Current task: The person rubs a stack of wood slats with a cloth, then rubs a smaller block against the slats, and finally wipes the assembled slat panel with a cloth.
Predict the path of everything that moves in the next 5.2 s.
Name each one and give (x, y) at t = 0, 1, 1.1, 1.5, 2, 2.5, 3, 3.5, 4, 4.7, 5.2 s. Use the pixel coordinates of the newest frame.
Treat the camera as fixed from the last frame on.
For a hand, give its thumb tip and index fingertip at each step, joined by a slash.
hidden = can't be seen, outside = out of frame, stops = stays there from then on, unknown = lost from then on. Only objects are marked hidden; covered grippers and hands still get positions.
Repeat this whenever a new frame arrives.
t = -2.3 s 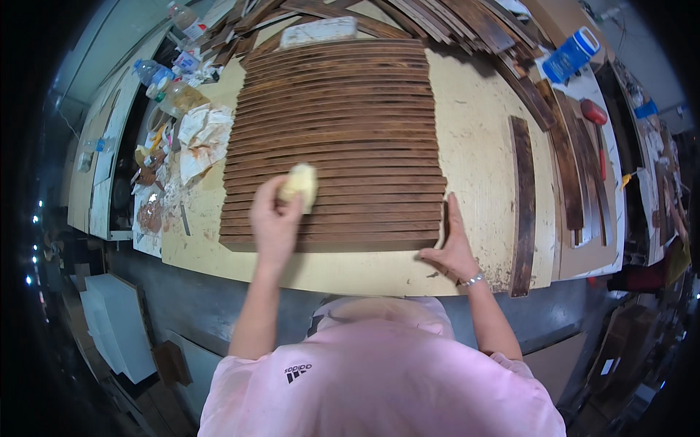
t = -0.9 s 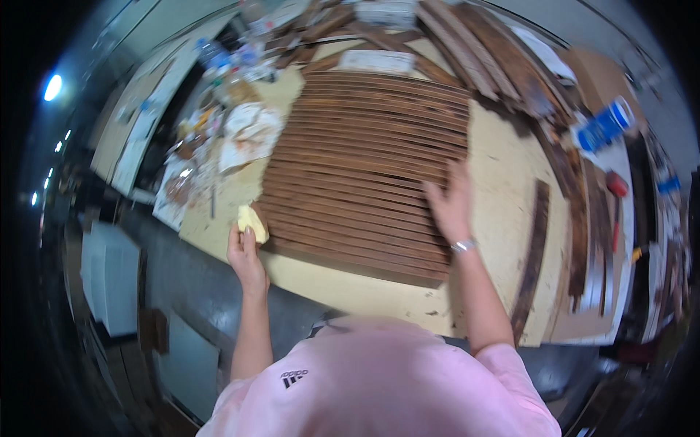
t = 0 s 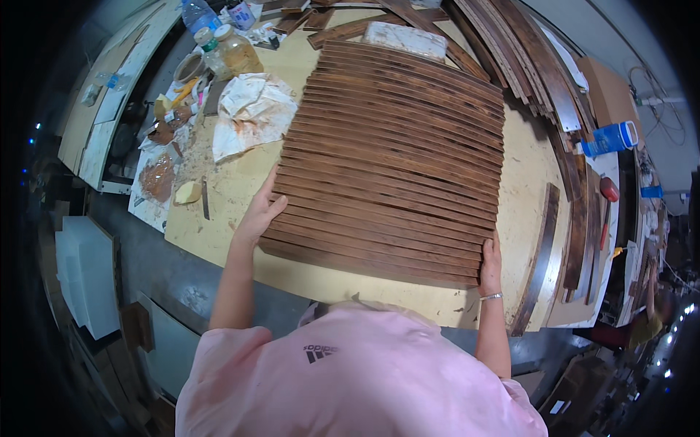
yellow sponge: (188, 192) (188, 192) (188, 192) (188, 192) (188, 192) (191, 189) (200, 171) (202, 180) (210, 195) (158, 190) (150, 178)
single dark wood slat: hidden hidden hidden hidden (353, 290) (360, 280) (362, 281) (343, 283) (356, 272) stops
left hand: (287, 199)/(276, 164) (367, 101)/(351, 67) (369, 102)/(353, 68) (371, 140)/(368, 98) (240, 155)/(223, 136) (193, 188)/(181, 190) (211, 179)/(198, 179) (207, 185)/(210, 178) (210, 203)/(216, 191) (161, 193)/(158, 187) (157, 179)/(152, 177)
right hand: (489, 239)/(492, 225) (455, 128)/(479, 107) unknown

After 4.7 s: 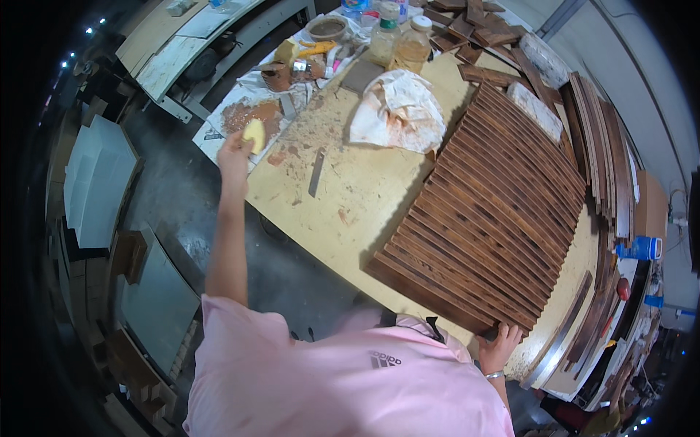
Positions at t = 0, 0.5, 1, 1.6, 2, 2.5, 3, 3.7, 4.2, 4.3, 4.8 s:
yellow sponge: (254, 135) (238, 117) (237, 110) (263, 108) (345, 152) (441, 272) (529, 329) (475, 298) (433, 281) (484, 292) (526, 334)
left hand: (253, 139)/(250, 132) (243, 122)/(237, 117) (232, 117)/(233, 106) (248, 110)/(261, 107) (323, 150)/(335, 143) (419, 265)/(431, 259) (515, 326)/(522, 319) (466, 291)/(461, 285) (429, 272)/(420, 264) (471, 291)/(467, 283) (511, 330)/(517, 324)
right hand: (480, 339)/(500, 322) (480, 340)/(501, 324) (481, 340)/(501, 324) (480, 339)/(499, 324) (474, 338)/(492, 323) (487, 334)/(521, 319) (489, 329)/(527, 307) (489, 329)/(528, 307) unknown

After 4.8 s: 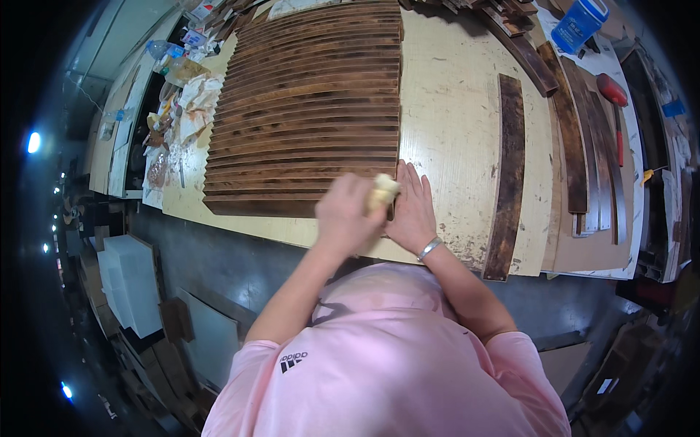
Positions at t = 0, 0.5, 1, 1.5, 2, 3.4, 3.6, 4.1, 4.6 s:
yellow sponge: (382, 192) (279, 192) (201, 202) (207, 185) (256, 156) (348, 109) (380, 111) (362, 87) (266, 101)
left hand: (369, 199)/(363, 186) (289, 201)/(280, 193) (207, 203)/(198, 202) (215, 185)/(206, 185) (264, 165)/(251, 166) (345, 116)/(338, 105) (372, 121)/(367, 106) (360, 89)/(345, 81) (267, 109)/(258, 101)

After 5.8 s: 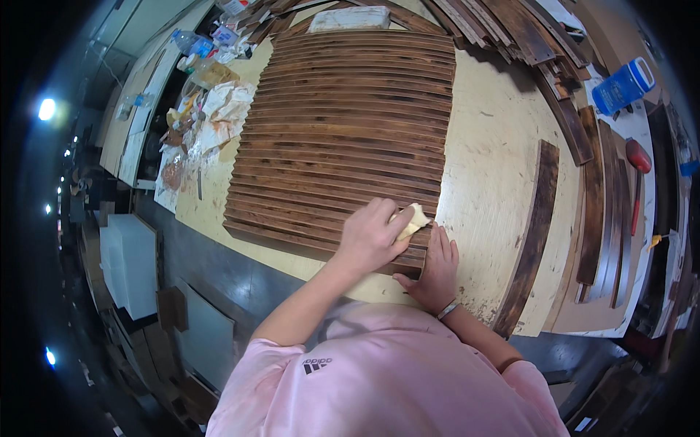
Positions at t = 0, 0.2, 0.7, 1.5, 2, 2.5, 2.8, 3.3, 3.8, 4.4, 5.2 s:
yellow sponge: (411, 221) (260, 175) (226, 167) (243, 186) (341, 215) (225, 195) (413, 199) (372, 110) (440, 143) (459, 126) (307, 85)
left hand: (380, 214)/(374, 196) (284, 180)/(274, 173) (245, 173)/(235, 167) (241, 199)/(236, 181) (311, 220)/(309, 202) (238, 196)/(231, 187) (383, 191)/(385, 176) (375, 126)/(372, 116) (420, 149)/(427, 136) (450, 130)/(449, 113) (315, 88)/(308, 91)
right hand: (399, 276)/(435, 226) (399, 274)/(436, 226) (400, 273)/(438, 226) (406, 276)/(444, 228) (406, 276)/(444, 228) (405, 278)/(439, 228) (406, 269)/(436, 207) (400, 272)/(432, 206) (449, 191)/(462, 166) (444, 181)/(449, 153) (457, 183)/(460, 155)

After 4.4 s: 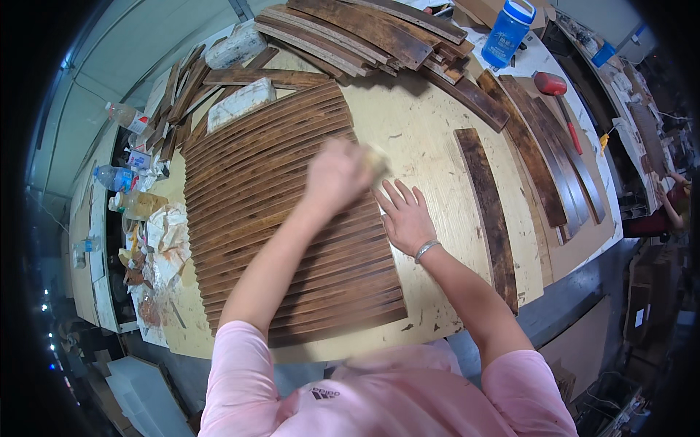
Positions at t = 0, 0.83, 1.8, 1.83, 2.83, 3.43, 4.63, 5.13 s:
yellow sponge: (373, 163) (225, 189) (320, 193) (314, 195) (267, 227) (200, 267) (359, 193) (277, 190)
left hand: (367, 171)/(358, 156) (233, 189)/(228, 195) (307, 204)/(295, 192) (315, 209)/(303, 195) (266, 235)/(255, 227) (203, 274)/(193, 266) (361, 202)/(347, 187) (281, 197)/(270, 186)
right hand: (385, 217)/(377, 190) (397, 211)/(387, 186) (393, 210)/(386, 186) (394, 210)/(386, 186) (400, 204)/(391, 184) (404, 205)/(391, 183) (394, 211)/(389, 186) (392, 214)/(386, 188)

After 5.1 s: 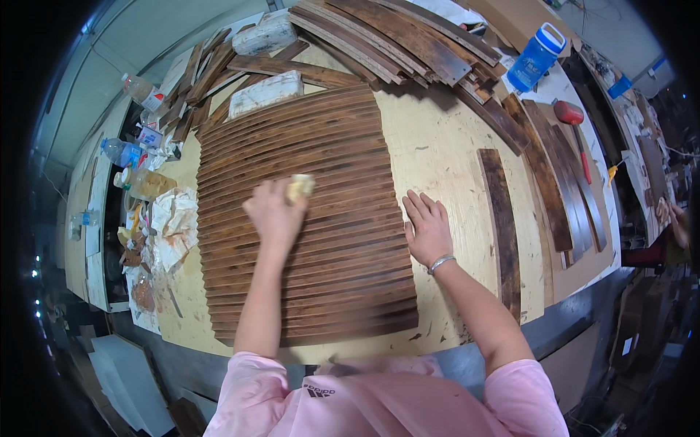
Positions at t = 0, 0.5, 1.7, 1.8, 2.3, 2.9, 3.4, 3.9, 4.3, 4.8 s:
yellow sponge: (300, 187) (363, 171) (267, 167) (224, 171) (369, 133) (347, 90) (355, 87) (201, 136) (188, 145) (363, 88)
left hand: (303, 195)/(292, 182) (362, 181)/(353, 166) (270, 173)/(258, 165) (228, 177)/(217, 173) (368, 143)/(360, 132) (350, 94)/(338, 92) (355, 92)/(346, 83) (209, 137)/(199, 139) (191, 145)/(182, 149) (350, 93)/(354, 81)
right hand: (410, 224)/(407, 197) (409, 226)/(407, 199) (413, 225)/(410, 199) (411, 224)/(408, 198) (398, 171)/(389, 149) stops

